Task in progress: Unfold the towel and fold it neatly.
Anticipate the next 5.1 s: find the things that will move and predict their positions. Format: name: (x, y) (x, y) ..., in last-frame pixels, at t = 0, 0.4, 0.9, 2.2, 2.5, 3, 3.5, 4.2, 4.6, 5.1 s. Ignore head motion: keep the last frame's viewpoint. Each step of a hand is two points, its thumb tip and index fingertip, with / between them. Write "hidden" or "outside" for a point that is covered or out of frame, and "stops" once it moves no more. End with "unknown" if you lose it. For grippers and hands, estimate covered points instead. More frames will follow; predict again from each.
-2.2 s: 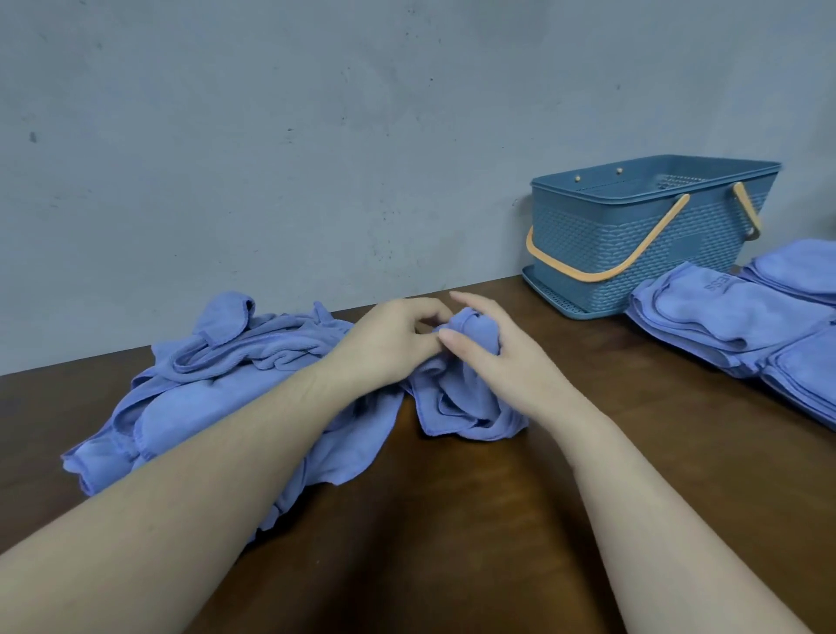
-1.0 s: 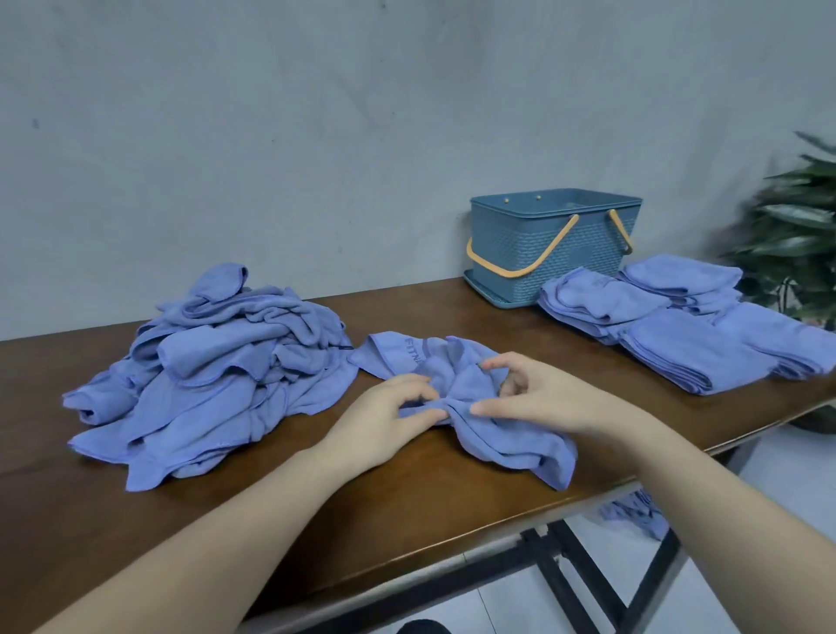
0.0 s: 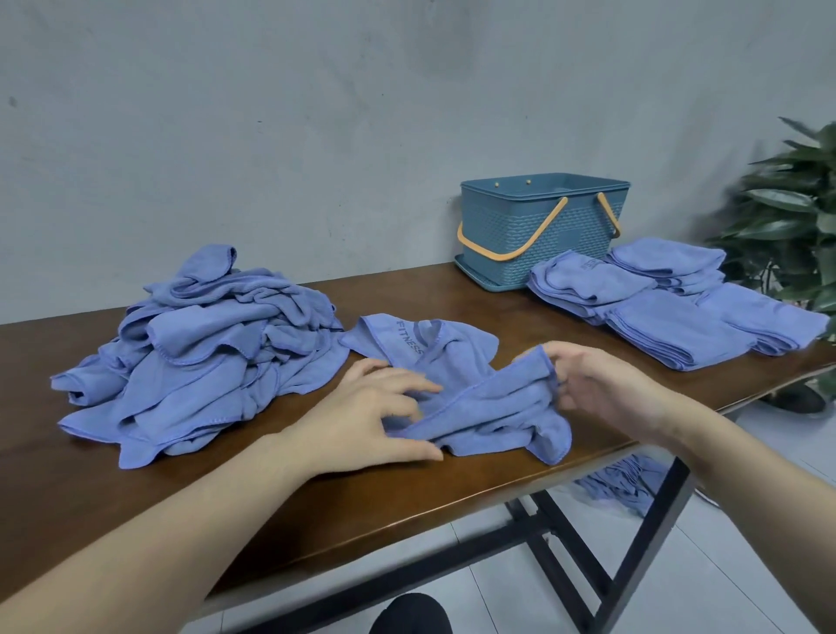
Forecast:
blue towel: (468, 390) (454, 427) (456, 422) (448, 394) (447, 387) (446, 381) (438, 367) (442, 363) (444, 383) (446, 393)
left hand: (440, 445)/(411, 436) (392, 324)/(402, 345) (395, 300)/(402, 317) (411, 252)/(404, 245) (421, 229)/(424, 227) (404, 265)/(404, 268) (372, 239)/(369, 246) (358, 244)/(357, 251) (377, 280)/(378, 270) (413, 364)/(419, 366)
right hand: (553, 365)/(516, 369) (474, 317)/(475, 302) (454, 328)/(448, 324) (451, 257)/(445, 256) (422, 290)/(417, 273) (441, 267)/(454, 262) (454, 294)/(460, 292) (469, 241)/(464, 234) (464, 299)/(453, 283) (480, 359)/(472, 353)

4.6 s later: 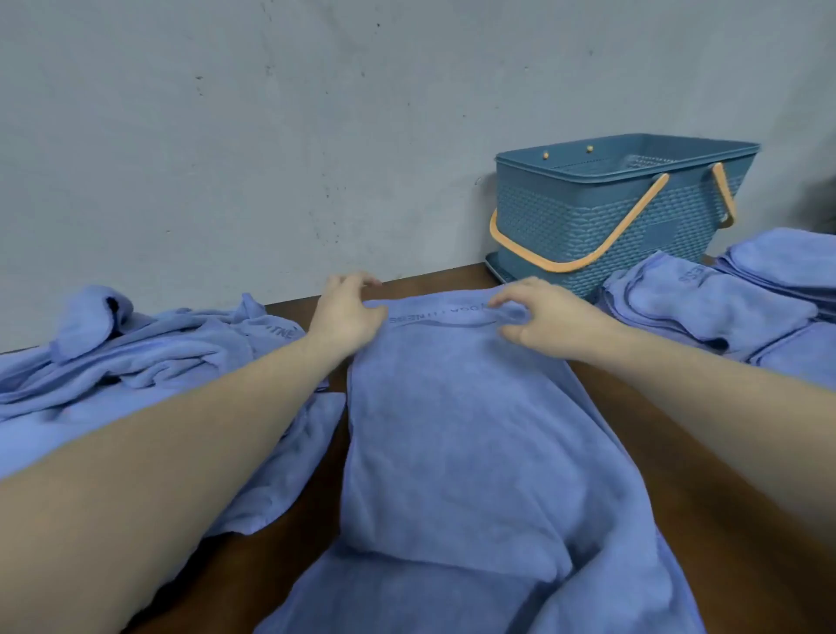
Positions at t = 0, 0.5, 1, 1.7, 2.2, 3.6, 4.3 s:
blue towel: (477, 464) (492, 597) (496, 632) (483, 628) (482, 599) outside (496, 465)
left hand: (379, 304)/(381, 287) (428, 533)/(439, 531) outside outside (281, 547)/(285, 571) outside (337, 353)/(364, 305)
right hand: (504, 332)/(487, 306) (551, 492)/(539, 494) outside outside outside (724, 601)/(699, 604) (593, 305)/(586, 318)

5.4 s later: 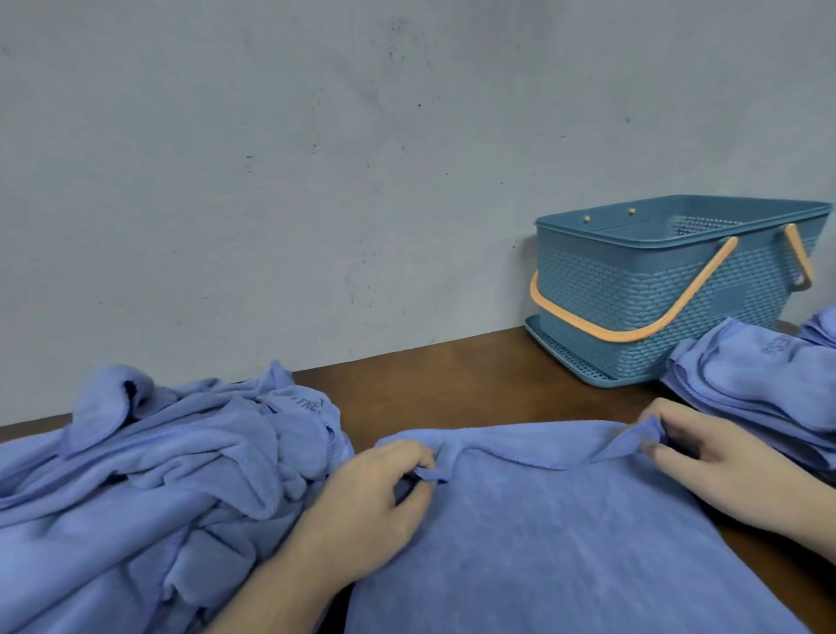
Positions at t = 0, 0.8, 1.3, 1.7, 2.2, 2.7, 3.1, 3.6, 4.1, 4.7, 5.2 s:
blue towel: (542, 536) (535, 544) (566, 619) (566, 619) outside outside outside outside outside outside outside
left hand: (426, 477)/(427, 486) (395, 427)/(382, 390) (391, 529)/(396, 495) outside outside outside outside outside (337, 631)/(369, 527) (359, 620)/(372, 555) outside
right hand: (640, 448)/(636, 448) (620, 423)/(623, 381) (711, 546)/(698, 512) outside outside outside outside outside outside/(772, 488) outside/(704, 578) outside

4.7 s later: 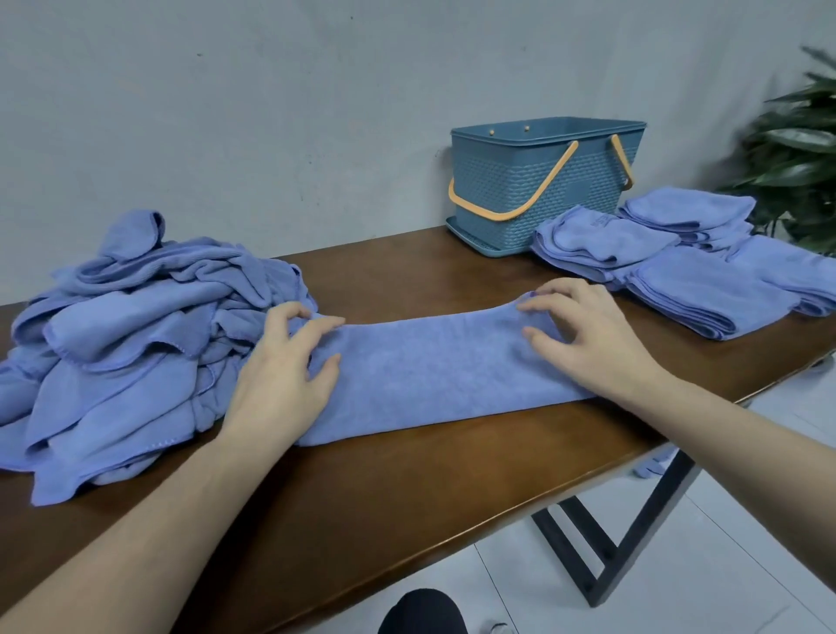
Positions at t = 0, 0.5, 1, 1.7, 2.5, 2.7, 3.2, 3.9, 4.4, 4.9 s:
blue towel: (438, 371) (431, 365) (422, 368) (360, 367) (374, 377) (380, 377) (400, 363) (421, 363) (574, 320) (786, 239)
left hand: (332, 355)/(337, 325) (359, 378)/(376, 368) (367, 378)/(380, 364) (307, 298)/(318, 294) (326, 357)/(320, 322) (343, 365)/(335, 313) (362, 342)/(362, 321) (365, 346)/(360, 304) (526, 278)/(536, 279) (713, 214)/(734, 175)
right hand: (531, 337)/(517, 316) (578, 386)/(550, 368) (553, 359)/(523, 343) (352, 430)/(324, 375) (428, 365)/(427, 350) (415, 345)/(426, 321) (425, 342)/(434, 292) (453, 354)/(441, 295) (608, 305)/(594, 233) outside/(833, 203)

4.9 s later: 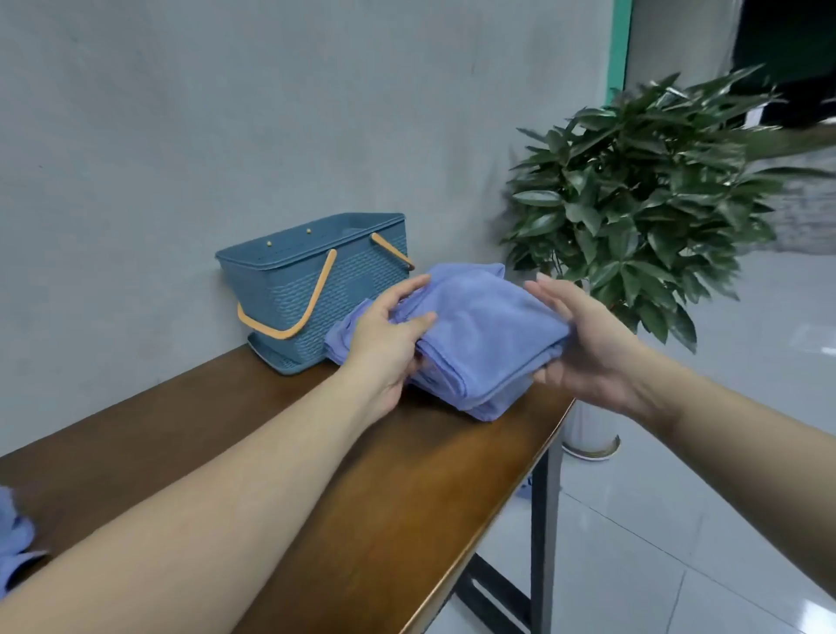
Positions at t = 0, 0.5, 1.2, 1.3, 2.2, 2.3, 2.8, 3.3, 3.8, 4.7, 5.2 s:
blue towel: (486, 333) (542, 290) (533, 308) (529, 303) stops
blue towel: hidden hidden hidden hidden outside outside outside outside outside (204, 629) (239, 632)
left hand: (434, 315)/(434, 281) (505, 289)/(510, 278) (476, 329)/(481, 319) (442, 351)/(448, 341) outside outside outside outside outside (82, 631)/outside (84, 571)/(108, 592)
right hand: (527, 285)/(505, 297) (588, 285)/(586, 243) (558, 306)/(547, 284) (522, 327)/(510, 300) outside outside outside (68, 597)/(94, 577) (37, 577)/(50, 500) (170, 502)/(151, 485) (193, 550)/(151, 531)

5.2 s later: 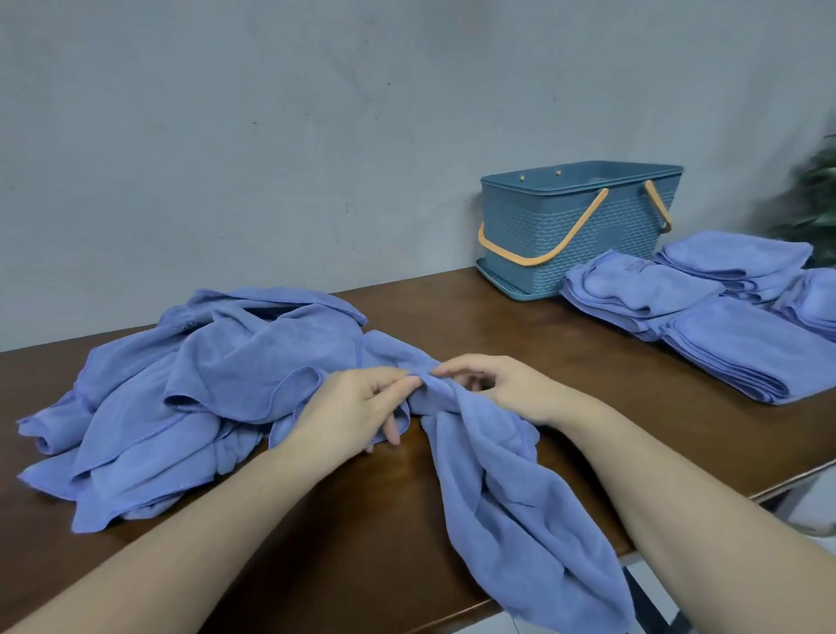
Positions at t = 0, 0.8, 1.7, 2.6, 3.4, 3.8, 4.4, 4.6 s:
blue towel: (496, 471) (523, 450) (500, 422) (502, 421) (489, 416) (461, 453) (469, 442) (485, 432)
left hand: (415, 376)/(425, 397) (433, 338)/(421, 346) (382, 343)/(410, 317) (445, 366)/(445, 369) (441, 429)/(437, 431) (418, 387)/(411, 387) (490, 557)/(489, 528) (473, 577)/(485, 511)
right hand: (460, 400)/(434, 374) (542, 336)/(537, 344) (510, 330)/(496, 314) (510, 331)/(500, 322) (514, 431)/(506, 435) (500, 371)/(489, 361) (551, 576)/(526, 530) (593, 574)/(550, 510)

